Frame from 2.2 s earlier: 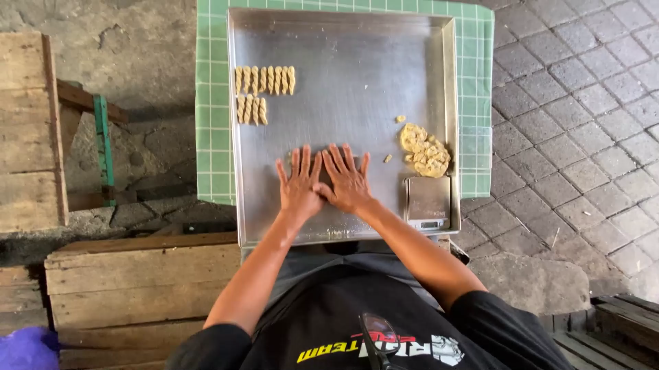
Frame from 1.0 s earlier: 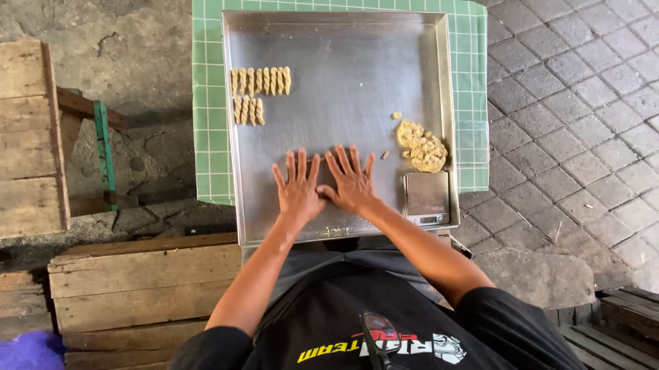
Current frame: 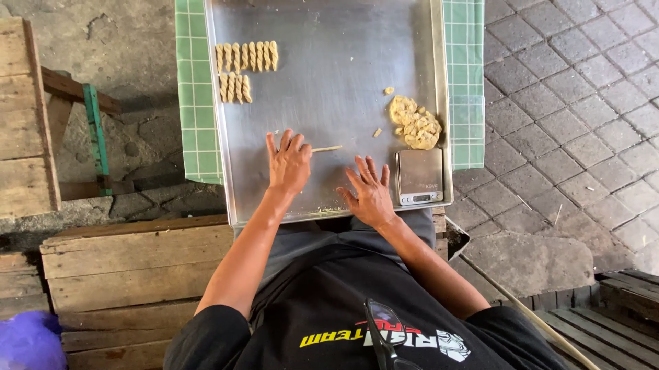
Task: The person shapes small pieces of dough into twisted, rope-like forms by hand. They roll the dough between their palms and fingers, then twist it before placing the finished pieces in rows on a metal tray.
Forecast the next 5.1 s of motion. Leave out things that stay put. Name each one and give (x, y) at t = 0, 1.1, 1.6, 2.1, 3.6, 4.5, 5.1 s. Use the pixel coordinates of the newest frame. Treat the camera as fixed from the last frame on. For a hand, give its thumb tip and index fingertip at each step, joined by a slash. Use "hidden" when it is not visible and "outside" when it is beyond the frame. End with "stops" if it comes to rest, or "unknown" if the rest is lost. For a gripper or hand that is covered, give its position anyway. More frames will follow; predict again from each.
thin dough strand for a twist: (318, 150) (340, 125) (341, 116) (338, 128) (324, 141) (327, 121) (324, 121)
left hand: (308, 152)/(306, 155) (334, 109)/(342, 110) (345, 122)/(341, 107) (336, 126)/(339, 117) (328, 127)/(328, 121) (320, 122)/(322, 113) (312, 121)/(318, 105)
right hand: (336, 189)/(345, 170) (342, 134)/(348, 119) (337, 123)/(344, 111) (333, 133)/(336, 120) (330, 141)/(333, 133) (326, 132)/(328, 127) (316, 136)/(324, 125)

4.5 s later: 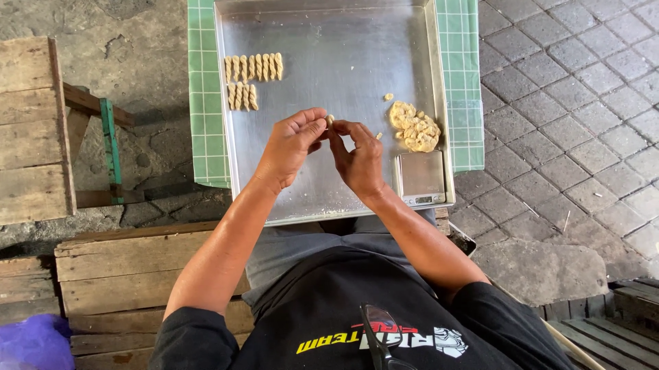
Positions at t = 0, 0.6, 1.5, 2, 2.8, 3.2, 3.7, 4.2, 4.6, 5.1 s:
thin dough strand for a twist: (331, 121) (328, 121) (326, 130) (326, 133) (322, 135) (321, 133) (322, 139) (322, 134) stops
left hand: (324, 122)/(326, 114) (317, 121)/(322, 107) (327, 143)/(324, 118) (327, 141)/(323, 120) (323, 133)/(323, 124) (322, 131)/(323, 125) (319, 132)/(319, 121) (321, 130)/(316, 118) (317, 130)/(313, 117) (316, 128)/(311, 115)
right hand: (330, 132)/(332, 126) (321, 135)/(328, 124) (332, 137)/(327, 132) (329, 141)/(329, 137) (326, 143)/(326, 141) (325, 140)/(324, 139) (327, 142)/(326, 138) (322, 143)/(326, 135) (319, 145)/(323, 140) (317, 145)/(320, 140)

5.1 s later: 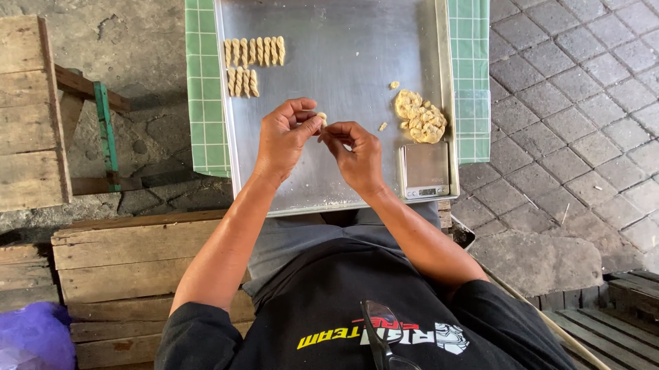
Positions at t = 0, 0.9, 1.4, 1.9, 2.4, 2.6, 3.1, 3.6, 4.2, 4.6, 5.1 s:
thin dough strand for a twist: (322, 123) (320, 123) (319, 124) (316, 122) (320, 123) (320, 120) (316, 120) (314, 135) (311, 137) (313, 136) (318, 142)
left hand: (320, 118)/(315, 104) (319, 116)/(311, 103) (317, 117)/(309, 103) (312, 116)/(304, 104) (312, 116)/(305, 106) (310, 114)/(302, 105) (305, 116)/(300, 109) (329, 138)/(309, 122) (328, 142)/(306, 118) (328, 141)/(305, 115) (330, 152)/(293, 97)
right hand: (321, 136)/(325, 130) (322, 135)/(322, 127) (326, 137)/(321, 130) (320, 143)/(322, 130) (329, 137)/(328, 130) (329, 132)/(330, 126) (326, 132)/(328, 123) (334, 135)/(329, 130) (328, 144)/(327, 140) (333, 140)/(332, 143) (346, 132)/(339, 124)

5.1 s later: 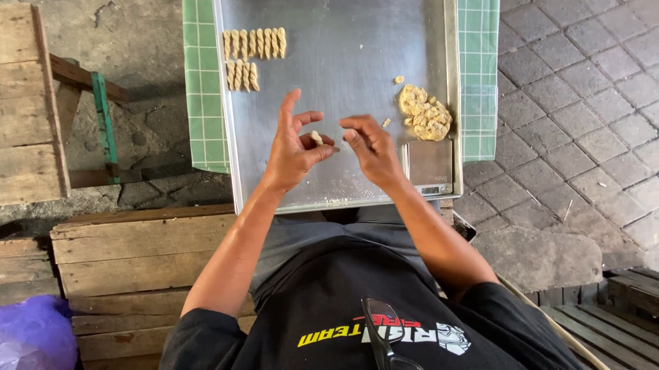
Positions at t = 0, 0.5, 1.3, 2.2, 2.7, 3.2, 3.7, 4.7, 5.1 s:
thin dough strand for a twist: (320, 141) (328, 161) (315, 139) (292, 106) (288, 104) (269, 76) stops
left hand: (332, 151)/(295, 94) (334, 177)/(304, 106) (315, 153)/(308, 143) (298, 125)/(287, 122) (289, 116)/(285, 119) (281, 94)/(271, 95) (271, 94)/(270, 98) (279, 114)/(276, 117) (313, 145)/(311, 146)
right hand: (349, 131)/(342, 122) (325, 161)/(322, 158) (320, 127)/(322, 132) (303, 105)/(291, 97) (297, 103)/(296, 101) (277, 70)/(277, 66) (270, 64)/(275, 68) (357, 130)/(355, 127) (427, 120)/(435, 115)

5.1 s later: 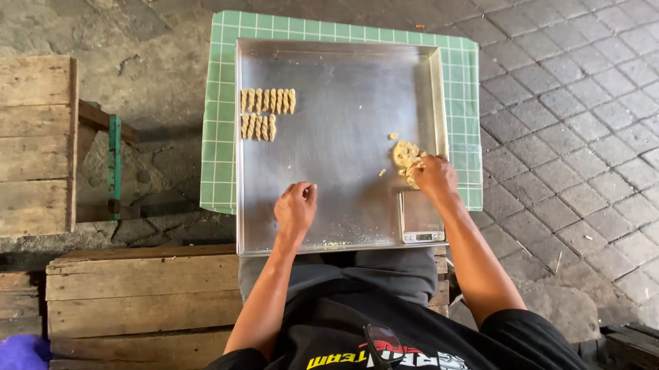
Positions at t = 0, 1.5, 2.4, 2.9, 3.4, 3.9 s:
small dough portion: hidden hidden hidden hidden (437, 184) (364, 199)
left hand: (311, 188)/(309, 189) (415, 188)/(414, 174) (420, 182)/(428, 178) (423, 183)/(426, 182) (425, 183)/(422, 176) (374, 205)/(373, 213)
right hand: (416, 171)/(422, 166) (430, 180)/(429, 173) (432, 186)/(429, 181) (432, 186)/(430, 182) (443, 192)/(439, 183) (373, 207)/(367, 201)

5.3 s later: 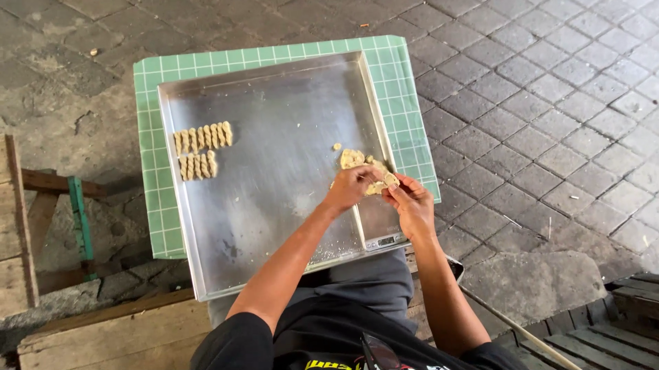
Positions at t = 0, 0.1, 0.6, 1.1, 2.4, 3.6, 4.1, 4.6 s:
small dough portion: (390, 180) (388, 184) (402, 195) (378, 212) (284, 245) (276, 235) (290, 237) (302, 238)
left hand: (379, 174)/(381, 173) (384, 183)/(385, 186) (360, 169)/(360, 171) (362, 180)/(365, 167) (289, 243)/(289, 246) (276, 231)/(278, 237) (315, 247)/(309, 255) (301, 240)/(312, 242)
right hand: (391, 187)/(394, 177) (386, 187)/(388, 179) (404, 194)/(402, 194) (379, 220)/(383, 209) (284, 253)/(284, 239) (265, 234)/(270, 234) (319, 223)/(323, 223) (306, 228)/(309, 230)

